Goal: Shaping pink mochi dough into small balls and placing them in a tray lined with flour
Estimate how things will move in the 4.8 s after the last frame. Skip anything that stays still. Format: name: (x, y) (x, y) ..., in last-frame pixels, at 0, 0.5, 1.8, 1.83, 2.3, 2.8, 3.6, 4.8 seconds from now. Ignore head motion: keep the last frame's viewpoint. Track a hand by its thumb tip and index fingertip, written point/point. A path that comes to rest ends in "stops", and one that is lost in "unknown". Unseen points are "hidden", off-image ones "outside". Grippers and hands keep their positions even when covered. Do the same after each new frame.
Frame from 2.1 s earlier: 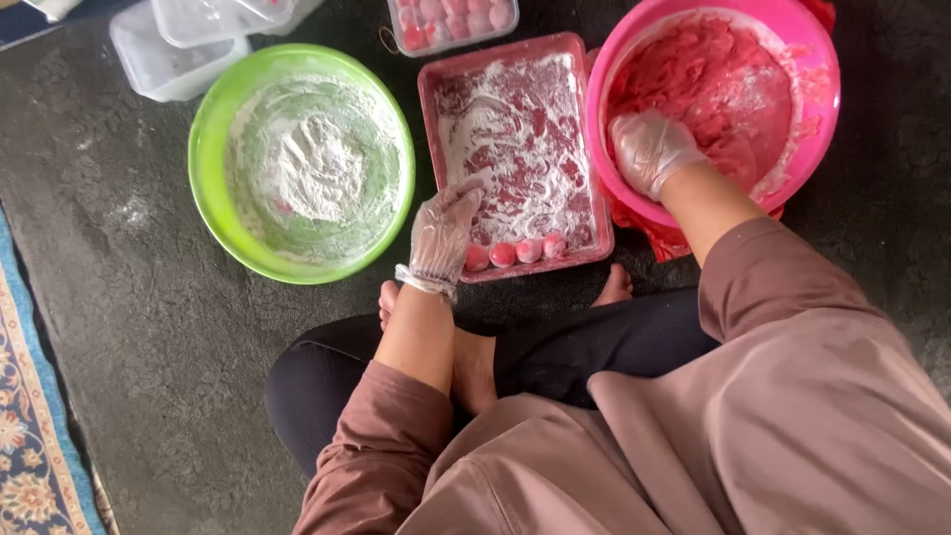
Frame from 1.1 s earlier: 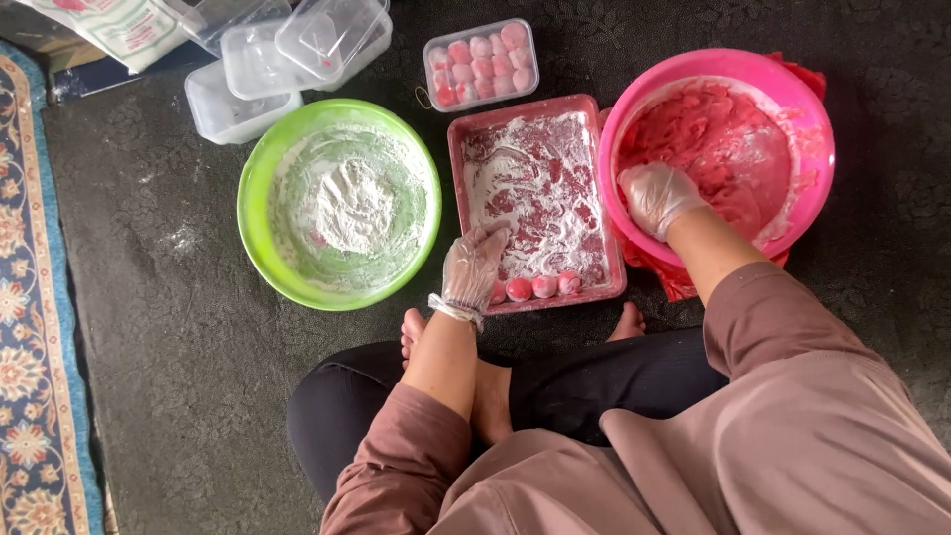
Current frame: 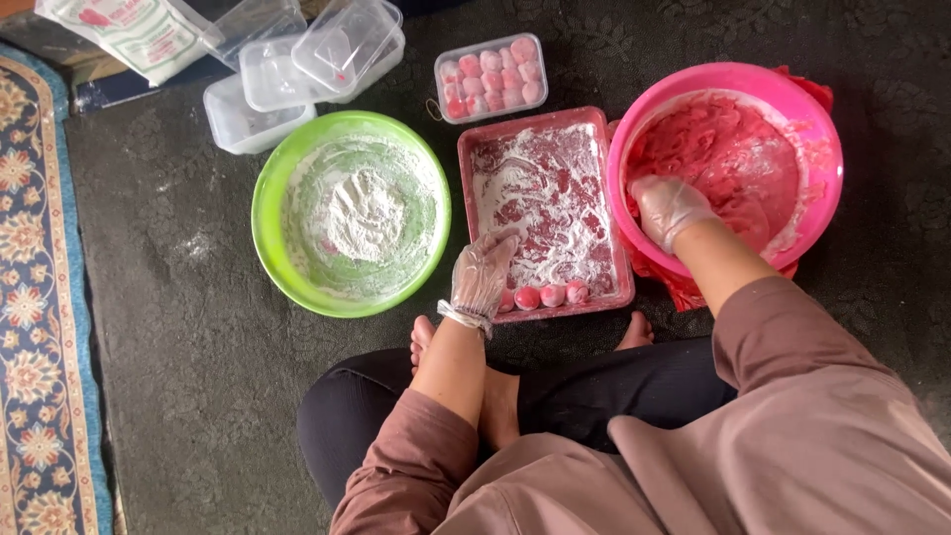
small piece of pink mochi dough: hidden hidden hidden hidden hidden (644, 196) (670, 192) (535, 279)
left hand: (519, 244)/(519, 234) (516, 243)/(518, 234) (516, 240)/(517, 230) (516, 240)/(518, 229) (514, 242)/(517, 233) (518, 239)/(521, 229) (515, 241)/(517, 230) (533, 284)/(521, 244)
right hand: (646, 211)/(638, 205) (644, 204)/(645, 204) (651, 223)/(645, 192) (658, 222)/(645, 191) (653, 220)/(648, 213) (666, 201)/(656, 197) (673, 208)/(664, 194) (524, 295)/(539, 252)

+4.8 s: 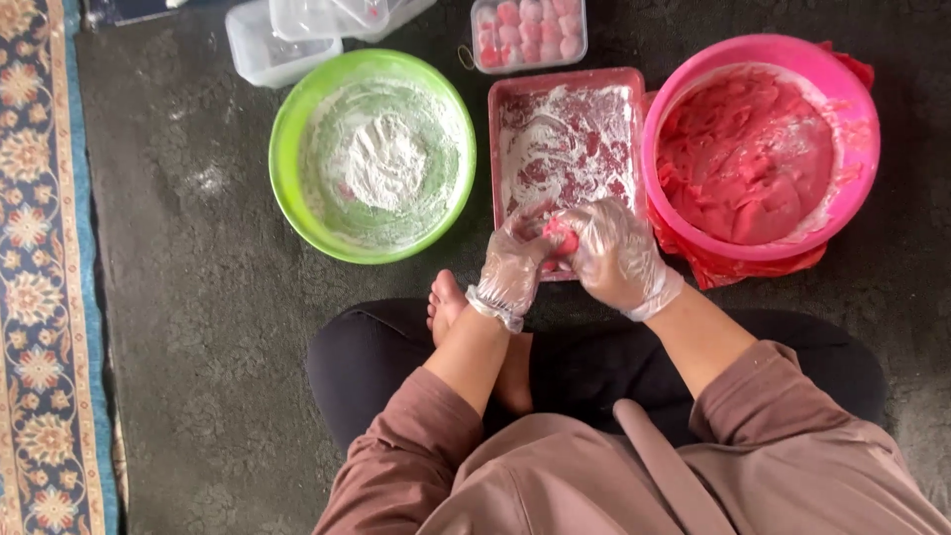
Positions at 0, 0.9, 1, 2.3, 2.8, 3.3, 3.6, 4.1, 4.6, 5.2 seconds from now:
small piece of pink mochi dough: (560, 236) (553, 232) (555, 232) (548, 230) (555, 222) (562, 214) (575, 238) (580, 220) (550, 234) (551, 244)
left hand: (558, 241)/(548, 201) (561, 228)/(560, 221) (574, 223)/(568, 224) (543, 208)/(557, 200) (517, 211)/(515, 246) (541, 199)/(555, 201) (548, 225)/(556, 222) (569, 217)/(578, 201) (533, 227)/(538, 224) (554, 225)/(557, 241)
right hand: (548, 251)/(569, 208) (579, 234)/(575, 227) (582, 232)/(575, 222) (765, 152)/(789, 172) (798, 139)/(807, 161) (580, 225)/(569, 197) (591, 222)/(577, 204) (580, 224)/(584, 226) (546, 250)/(554, 202) (583, 241)/(568, 227)

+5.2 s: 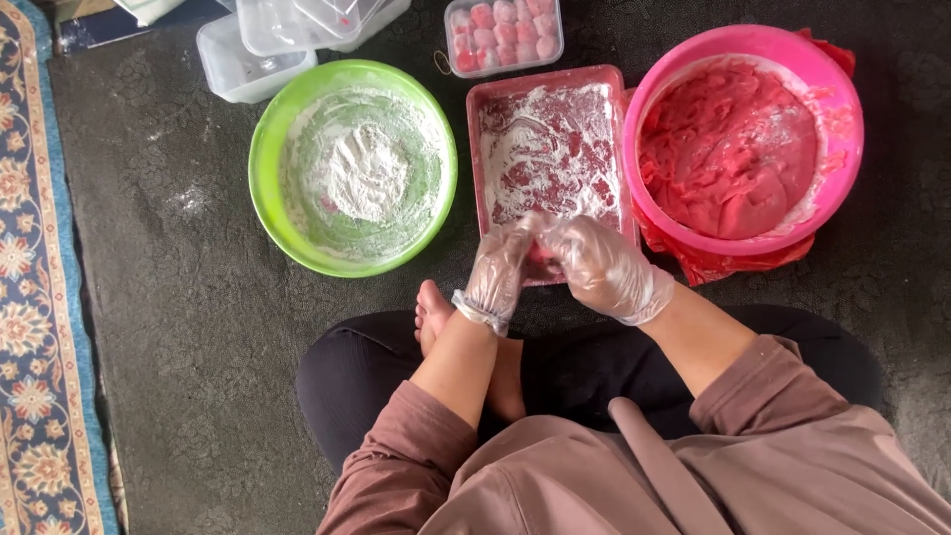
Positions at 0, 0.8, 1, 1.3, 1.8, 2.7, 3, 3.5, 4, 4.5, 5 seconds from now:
small piece of pink mochi dough: (538, 251) (552, 233) (554, 227) (548, 235) (554, 219) (550, 237) (542, 236) (559, 225) (549, 227) (541, 220) (531, 220)
left hand: (539, 232)/(543, 248) (544, 233)/(544, 218) (558, 237)/(554, 219) (540, 239)/(545, 229) (523, 239)/(527, 206) (540, 229)/(538, 241) (530, 229)/(529, 248) (546, 235)/(536, 215) (546, 233)/(537, 227) (534, 223)/(531, 225) (536, 230)/(528, 225)
right hand: (570, 246)/(555, 233) (556, 238)/(549, 230) (572, 227)/(564, 222) (543, 237)/(542, 234) (568, 219)/(568, 213) (555, 235)/(564, 244) (543, 238)/(546, 244) (559, 228)/(554, 226) (540, 236)/(537, 230) (543, 232)/(547, 226) (557, 226)/(553, 214)

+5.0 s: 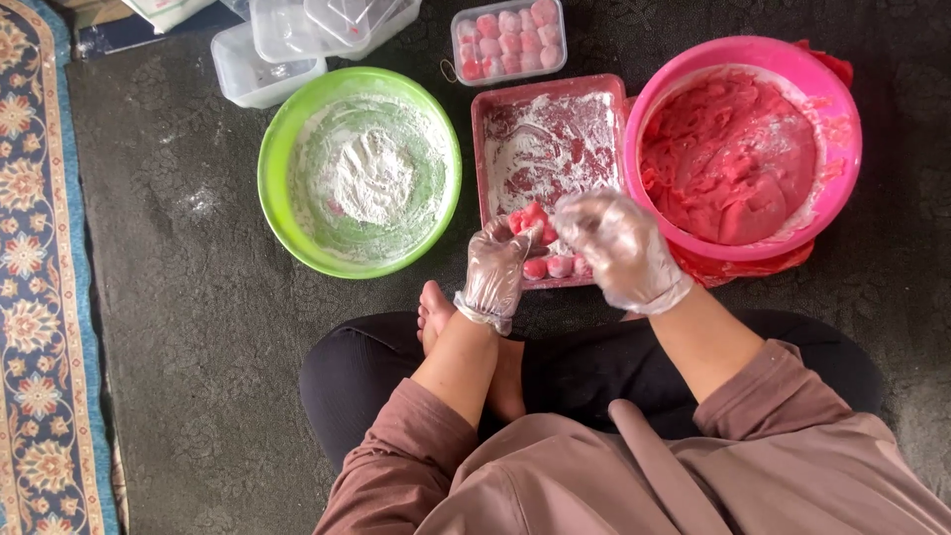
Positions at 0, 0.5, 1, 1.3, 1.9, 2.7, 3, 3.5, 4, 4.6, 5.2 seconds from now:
small piece of pink mochi dough: (532, 221) (556, 244) (557, 233) (558, 236) (551, 223) (557, 234) (552, 232) (548, 231) (544, 227) (544, 221) (527, 227)
left hand: (536, 231)/(530, 226) (551, 248)/(561, 256) (562, 239)/(555, 245) (558, 236)/(553, 251) (544, 228)/(548, 222) (559, 237)/(550, 232) (548, 234)/(541, 231) (542, 225)/(545, 237) (524, 234)/(528, 230) (534, 237)/(533, 238) (506, 212)/(515, 225)
right hand: (557, 225)/(553, 214) (556, 251)/(554, 238) (549, 232)/(550, 231) (549, 226)/(554, 228) (550, 232)/(551, 222) (567, 245)/(562, 240) (548, 245)/(547, 238) (535, 243)/(530, 233) (528, 237)/(522, 239) (548, 219)/(552, 207) (524, 237)/(526, 235)

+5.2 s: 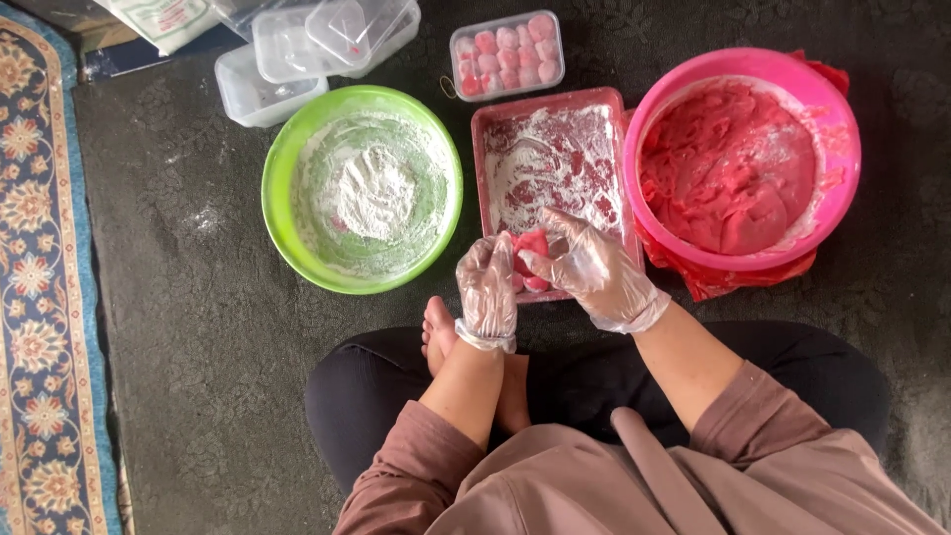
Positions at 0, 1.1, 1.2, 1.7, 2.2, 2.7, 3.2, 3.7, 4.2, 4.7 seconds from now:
small piece of pink mochi dough: (529, 247) (547, 245) (551, 242) (578, 224) (532, 242) (534, 241) (525, 244) (536, 251) (553, 250) (537, 245)
left hand: (508, 231)/(517, 243) (538, 266)/(537, 251) (541, 262)/(543, 250) (510, 231)/(525, 226) (537, 248)/(538, 228) (535, 248)/(535, 226) (521, 244)/(523, 232) (529, 263)/(534, 238) (545, 252)/(549, 228) (530, 249)/(534, 236)
right hand: (526, 258)/(528, 256) (543, 252)/(531, 220) (549, 247)/(547, 210) (568, 231)/(570, 226) (530, 255)/(527, 248) (565, 224)/(555, 227) (609, 201)/(604, 190) (531, 252)/(533, 237) (559, 245)/(562, 241) (548, 253)/(537, 231)

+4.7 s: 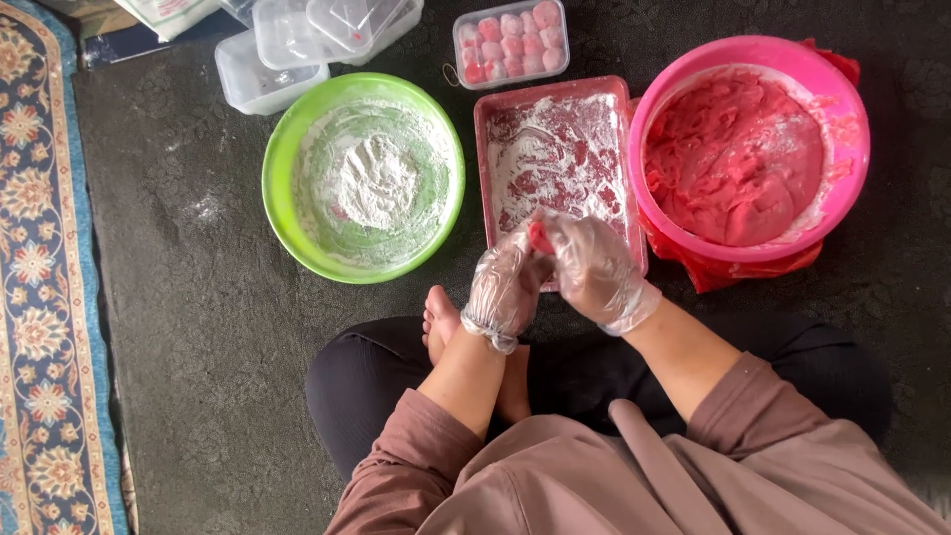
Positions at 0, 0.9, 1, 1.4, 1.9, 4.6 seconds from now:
small piece of pink mochi dough: (539, 236) (498, 245) (495, 252) (526, 266) (561, 281) (514, 286)
left hand: (532, 241)/(537, 227) (528, 251)/(526, 245) (534, 250)/(519, 241) (522, 242)/(532, 250) (575, 241)/(571, 212) (505, 269)/(474, 235)
right hand: (551, 244)/(539, 222) (544, 242)/(541, 230) (543, 242)/(540, 230) (554, 226)/(554, 213) (537, 225)/(551, 186) (488, 301)/(482, 247)

